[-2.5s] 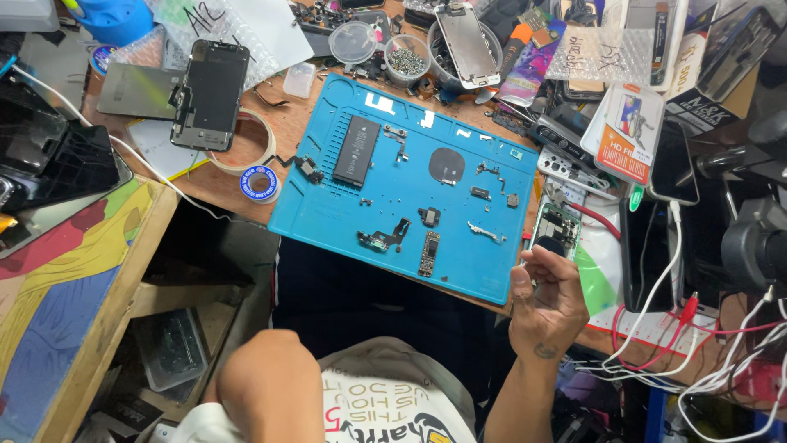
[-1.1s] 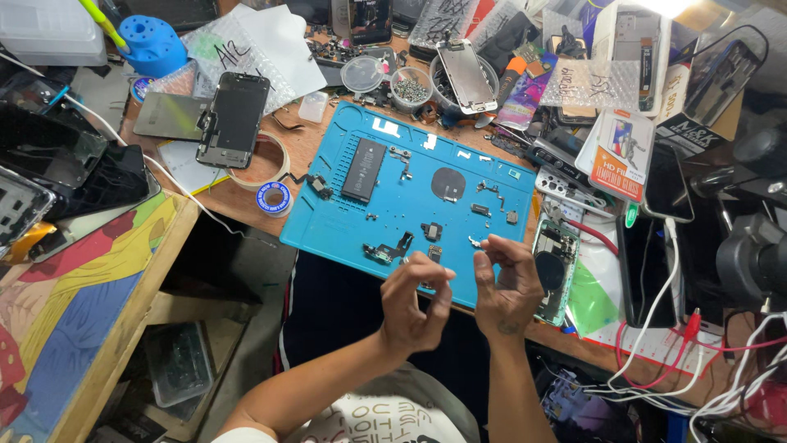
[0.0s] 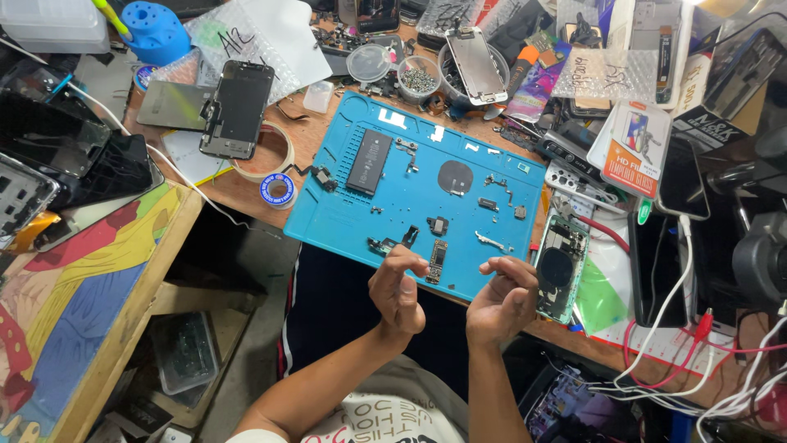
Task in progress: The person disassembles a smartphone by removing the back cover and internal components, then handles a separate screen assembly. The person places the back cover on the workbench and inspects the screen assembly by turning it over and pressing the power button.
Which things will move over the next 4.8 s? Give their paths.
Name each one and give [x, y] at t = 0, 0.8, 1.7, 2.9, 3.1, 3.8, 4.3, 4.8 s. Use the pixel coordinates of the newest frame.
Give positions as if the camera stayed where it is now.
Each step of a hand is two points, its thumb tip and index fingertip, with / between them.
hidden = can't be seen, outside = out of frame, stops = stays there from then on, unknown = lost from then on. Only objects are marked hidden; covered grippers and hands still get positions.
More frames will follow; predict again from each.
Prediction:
left hand: [410, 276]/[422, 265] [414, 277]/[426, 272] [421, 274]/[429, 267] [426, 263]/[434, 264] stops
right hand: [524, 296]/[503, 264] [499, 291]/[484, 265] [483, 269]/[474, 265] [467, 262]/[471, 255] stops

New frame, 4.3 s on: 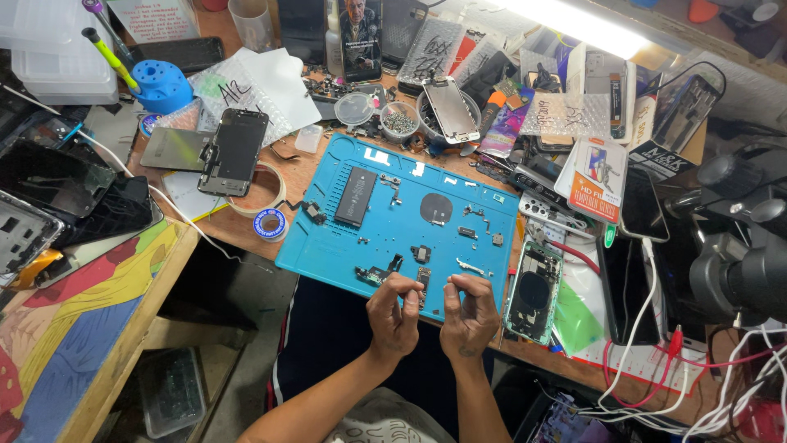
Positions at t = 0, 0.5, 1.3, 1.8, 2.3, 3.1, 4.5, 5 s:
left hand: [413, 288]/[421, 287] [413, 288]/[420, 288] [413, 288]/[420, 289] [413, 288]/[420, 289] [413, 289]/[421, 289] [413, 289]/[420, 290] [373, 388]/[403, 385] [413, 320]/[427, 318]
right hand: [450, 287]/[454, 280] [450, 286]/[453, 279] [451, 286]/[454, 280] [451, 286]/[454, 279] [450, 287]/[453, 280] [449, 286]/[453, 280] [404, 374]/[370, 389] [447, 360]/[400, 364]

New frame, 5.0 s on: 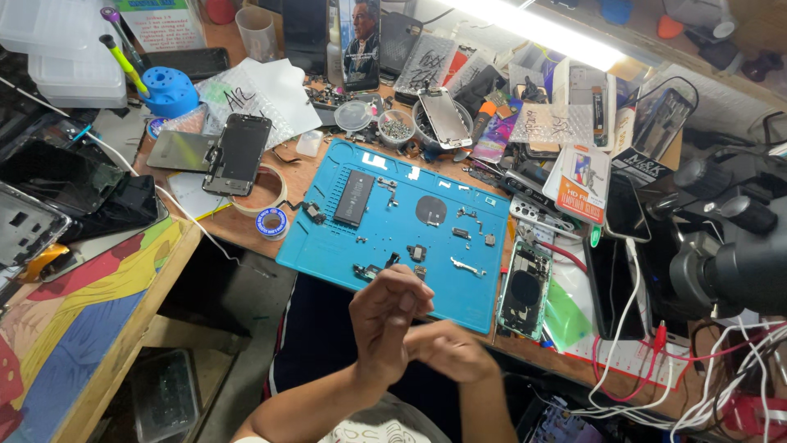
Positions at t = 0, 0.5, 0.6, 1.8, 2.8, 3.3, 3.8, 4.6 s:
left hand: [409, 299]/[422, 297] [430, 281]/[434, 284] [428, 281]/[432, 284] [418, 292]/[423, 291] stops
right hand: [442, 342]/[397, 349] [481, 282]/[473, 282] [477, 280]/[470, 281] [482, 284]/[480, 286] [595, 119]/[602, 117] [588, 120]/[598, 119] [637, 118]/[654, 116] [587, 124]/[609, 123]

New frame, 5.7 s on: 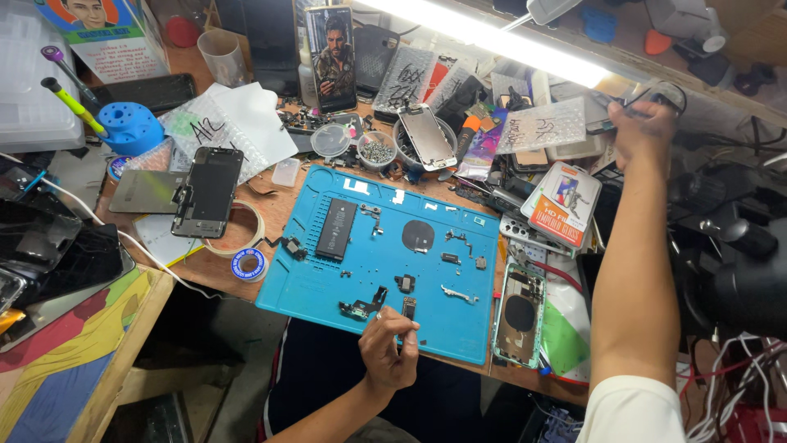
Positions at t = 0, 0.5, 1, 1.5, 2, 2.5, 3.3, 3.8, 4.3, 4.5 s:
phone screen assembly with orange flex cable: [599, 123] [601, 166] [589, 266] [453, 302] [426, 318] [430, 320] [429, 316] stops
bubble wrap pouch with handwritten XS label: [542, 126] [540, 143] [498, 203] [483, 213] stops
left hand: [409, 331]/[414, 331] [410, 333]/[414, 334] [418, 337]/[422, 338] [444, 351]/[439, 317] [414, 354]/[416, 328] [429, 375]/[420, 324] [437, 380]/[420, 315] [423, 383]/[415, 310] [421, 370]/[416, 311] [422, 370]/[416, 312]
right hand: [613, 106]/[641, 105] [616, 189]/[644, 180] [605, 305]/[621, 294] [482, 339]/[485, 320] [448, 369]/[456, 339] [446, 370]/[452, 337] [448, 367]/[453, 332] [463, 357]/[454, 323] [467, 360]/[455, 325] [468, 362]/[456, 325]

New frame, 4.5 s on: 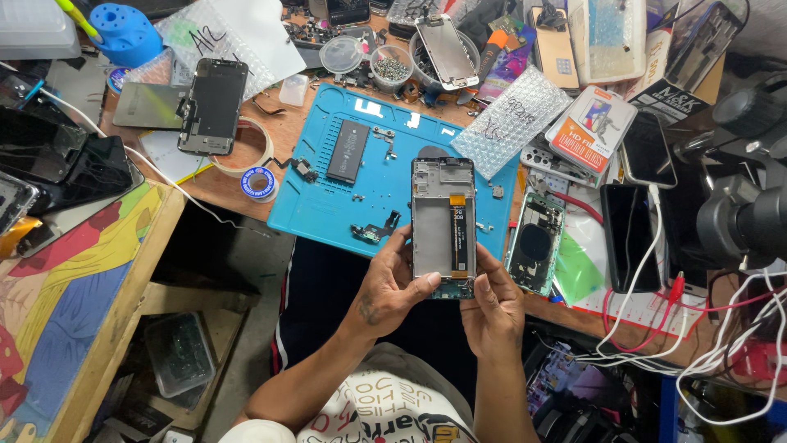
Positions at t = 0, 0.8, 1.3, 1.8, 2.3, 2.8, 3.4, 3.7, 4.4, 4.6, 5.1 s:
phone screen assembly with orange flex cable: [444, 226] [443, 222] [443, 222] [444, 223] [444, 225] [443, 225] [445, 228] [446, 232] [447, 240] [442, 244] [376, 308]
left hand: [437, 279]/[433, 227] [438, 284]/[429, 219] [437, 286]/[426, 219] [435, 283]/[421, 215] [436, 285]/[420, 216] [426, 289]/[419, 215] [425, 292]/[421, 221] [426, 288]/[420, 223] [423, 292]/[422, 230] [426, 307]/[422, 244] [344, 282]/[379, 217]
right hand: [484, 278]/[473, 245] [477, 283]/[475, 247] [473, 281]/[473, 245] [443, 286]/[469, 243] [440, 287]/[465, 245] [441, 289]/[465, 246] [437, 289]/[466, 245] [435, 287]/[462, 245] [434, 291]/[460, 247] [434, 301]/[455, 254] [426, 367]/[402, 311]

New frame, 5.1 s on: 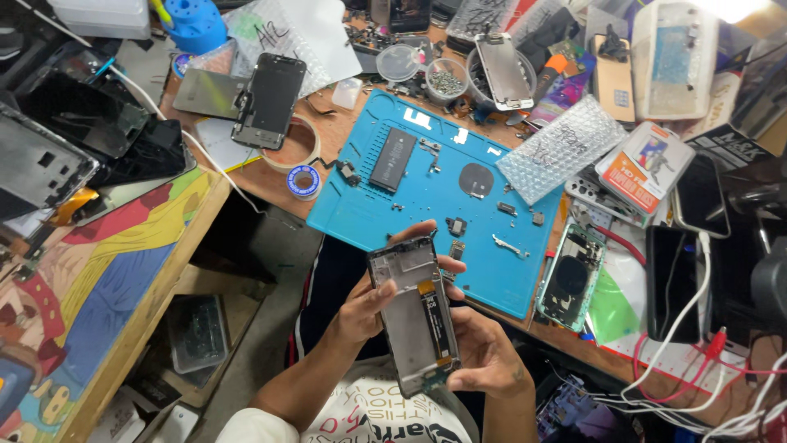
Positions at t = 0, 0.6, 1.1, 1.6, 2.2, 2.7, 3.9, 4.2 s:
phone screen assembly with orange flex cable: [414, 315] [419, 316] [414, 329] [416, 334] [430, 247] [464, 232] [478, 244] [470, 241]
left hand: [392, 286]/[429, 225] [375, 301]/[438, 238] [379, 298]/[419, 239] [365, 286]/[442, 254] [382, 232]/[430, 217] [423, 274]/[420, 247] [382, 298]/[367, 293] [371, 286]/[366, 286]
right hand: [456, 381]/[436, 320] [450, 374]/[438, 323] [448, 389]/[420, 322] [457, 413]/[432, 350] [440, 311]/[437, 271] [458, 295]/[462, 256] [472, 310]/[480, 267] [465, 307]/[469, 266]

